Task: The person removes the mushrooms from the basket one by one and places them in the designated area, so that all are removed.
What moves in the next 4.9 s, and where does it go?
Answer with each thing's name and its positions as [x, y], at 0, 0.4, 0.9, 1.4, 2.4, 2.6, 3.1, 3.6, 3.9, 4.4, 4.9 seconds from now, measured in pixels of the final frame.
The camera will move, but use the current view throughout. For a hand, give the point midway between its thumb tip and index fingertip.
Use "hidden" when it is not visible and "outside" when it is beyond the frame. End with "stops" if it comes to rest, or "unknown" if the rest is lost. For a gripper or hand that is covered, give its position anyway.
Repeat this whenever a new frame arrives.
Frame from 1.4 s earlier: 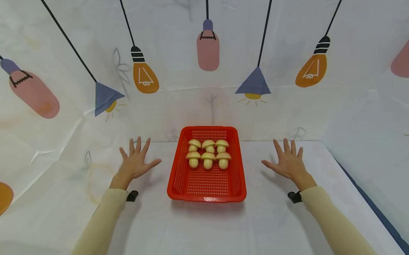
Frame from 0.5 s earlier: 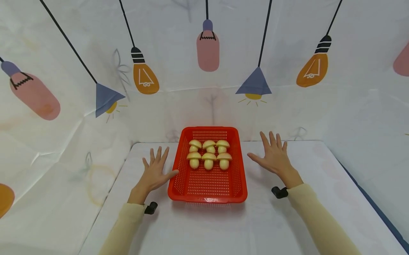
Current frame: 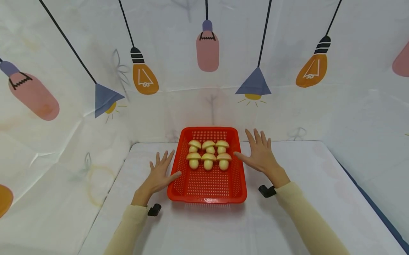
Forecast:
yellow toy mushroom: [208, 161] [208, 161] [208, 161] [208, 161] [206, 160] [206, 164] [204, 167] [202, 167] [202, 168] stops
right hand: [242, 142] [228, 142] [225, 138] [209, 142] [203, 155] [202, 157] [202, 164] [204, 167] stops

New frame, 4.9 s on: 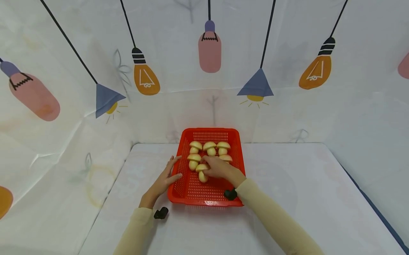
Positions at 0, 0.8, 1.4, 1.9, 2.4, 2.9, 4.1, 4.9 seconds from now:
yellow toy mushroom: [203, 172] [205, 165] [214, 161] [228, 155] [245, 151] [254, 154] [256, 161] [255, 161]
right hand: [202, 170] [206, 164] [214, 157] [230, 151] [249, 147] [258, 151] [260, 157] [259, 158]

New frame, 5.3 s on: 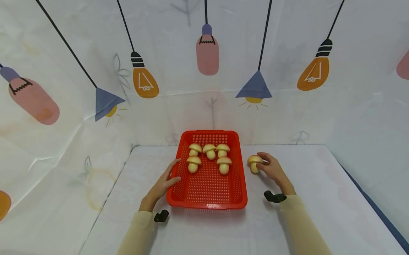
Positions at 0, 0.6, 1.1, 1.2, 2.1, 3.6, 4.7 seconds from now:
right hand: [259, 160] [261, 153] [247, 140] [244, 138] [211, 140] [194, 162] [191, 166]

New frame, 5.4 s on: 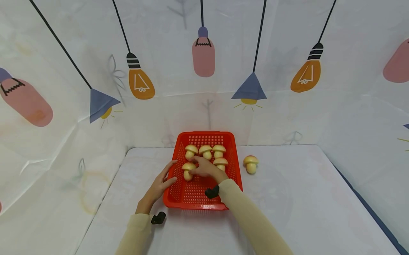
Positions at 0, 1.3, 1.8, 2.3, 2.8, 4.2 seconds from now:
yellow toy mushroom: [189, 170] [191, 167] [193, 163] [196, 160] [201, 162] [222, 158]
right hand: [188, 167] [191, 163] [194, 160] [197, 157] [201, 158] [225, 154]

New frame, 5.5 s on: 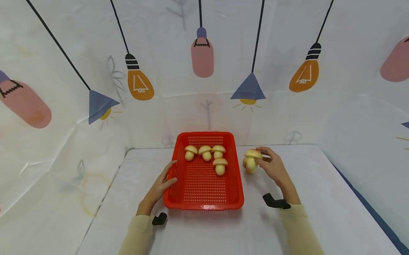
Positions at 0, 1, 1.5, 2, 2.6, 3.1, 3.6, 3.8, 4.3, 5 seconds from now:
yellow toy mushroom: [252, 159] [259, 154] [264, 153] [267, 156] [267, 163] stops
right hand: [258, 155] [264, 150] [269, 150] [272, 153] [273, 160] [273, 162] [271, 161] [271, 161] [271, 161] [270, 151]

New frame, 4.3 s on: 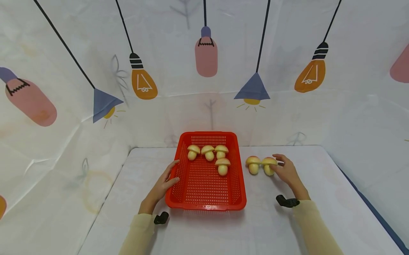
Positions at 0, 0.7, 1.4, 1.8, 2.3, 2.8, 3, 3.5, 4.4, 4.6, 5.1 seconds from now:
yellow toy mushroom: [223, 166] [223, 166] [223, 166] [223, 166] [223, 166] [223, 166] [223, 166] [211, 167] stops
right hand: [274, 162] [274, 152] [246, 141] [234, 140] [223, 144] [215, 151] [215, 154] [210, 166] stops

